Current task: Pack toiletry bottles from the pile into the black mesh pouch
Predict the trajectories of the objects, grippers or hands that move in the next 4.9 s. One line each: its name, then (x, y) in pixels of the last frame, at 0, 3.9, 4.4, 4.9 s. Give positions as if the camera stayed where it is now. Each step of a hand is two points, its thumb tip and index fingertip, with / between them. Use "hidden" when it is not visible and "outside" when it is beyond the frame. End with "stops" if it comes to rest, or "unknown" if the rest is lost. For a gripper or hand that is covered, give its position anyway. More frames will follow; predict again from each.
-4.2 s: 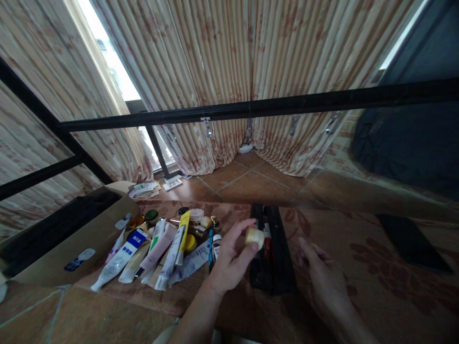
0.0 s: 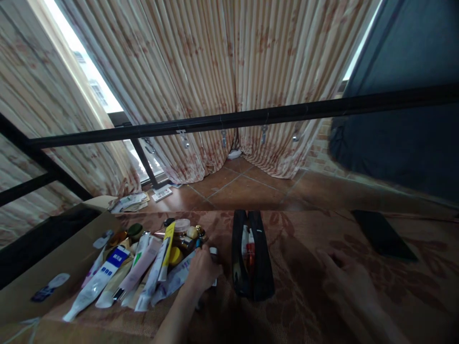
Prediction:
clear bottle with white cap and label: (213, 268) (203, 251) stops
left hand: (215, 266)/(213, 252) (205, 239)/(208, 238) stops

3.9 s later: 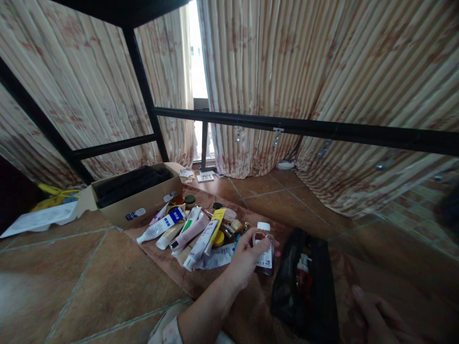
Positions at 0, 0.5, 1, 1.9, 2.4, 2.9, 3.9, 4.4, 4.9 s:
left hand: (273, 239)/(269, 238) (273, 239)/(268, 238) (273, 238)/(268, 238) (272, 238)/(267, 238) (272, 239)/(267, 237) (270, 236)/(267, 238) (276, 252)/(268, 239) (271, 249)/(268, 240) (271, 250)/(269, 242)

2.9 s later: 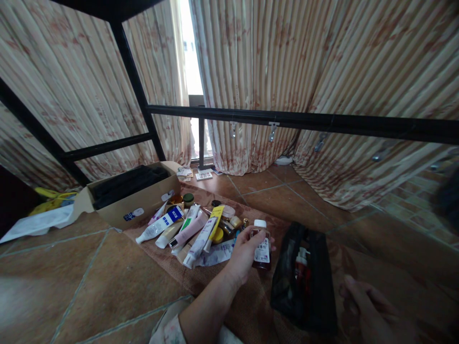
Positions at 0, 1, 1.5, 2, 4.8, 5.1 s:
left hand: (267, 231)/(265, 234) (274, 247)/(266, 235) (269, 244)/(266, 235) (269, 245)/(267, 237) (261, 246)/(262, 236) (270, 241)/(263, 235)

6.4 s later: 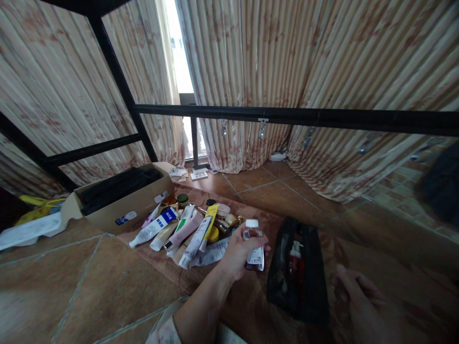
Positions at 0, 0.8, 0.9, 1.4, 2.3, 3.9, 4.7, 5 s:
left hand: (269, 241)/(259, 232) (272, 244)/(260, 234) (272, 244)/(260, 233) (266, 248)/(261, 232) (263, 245)/(260, 232) (271, 237)/(260, 236) (261, 228)/(259, 238) (261, 229)/(260, 239)

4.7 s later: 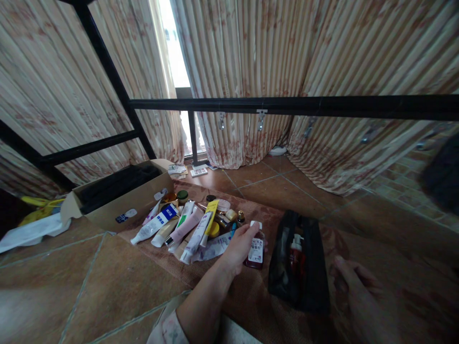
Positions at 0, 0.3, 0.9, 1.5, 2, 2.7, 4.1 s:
clear bottle with white cap and label: (255, 246) (256, 246) (256, 247) (256, 247) (256, 247) (257, 248) (255, 334)
left hand: (261, 222)/(260, 232) (262, 223)/(260, 233) (262, 224)/(261, 234) (262, 224)/(261, 234) (263, 224)/(262, 235) (263, 225)/(262, 236) (248, 340)/(269, 328)
right hand: (334, 259)/(337, 275) (335, 259)/(337, 275) (335, 257)/(341, 279) (333, 258)/(335, 273) (332, 259)/(335, 274) (332, 261)/(334, 275) outside/(246, 343)

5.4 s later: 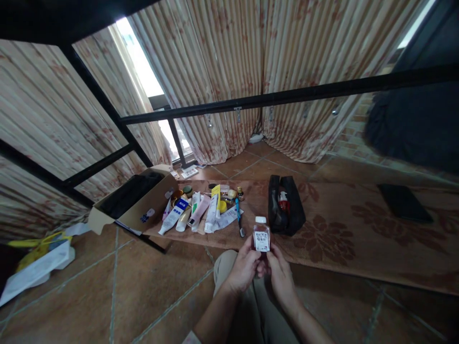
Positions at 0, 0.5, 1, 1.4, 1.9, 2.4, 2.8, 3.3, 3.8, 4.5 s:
left hand: (262, 256)/(263, 236) (264, 255)/(264, 238) (266, 255)/(265, 238) (265, 253)/(265, 238) (260, 245)/(263, 241) (255, 241)/(259, 238) (255, 240)/(259, 239) (253, 240)/(259, 239) (247, 235)/(259, 239) (250, 238)/(259, 240)
right hand: (268, 250)/(262, 243) (268, 249)/(262, 244) (269, 249)/(262, 242) (268, 248)/(262, 244) (263, 250)/(260, 246) (257, 255)/(258, 244) stops

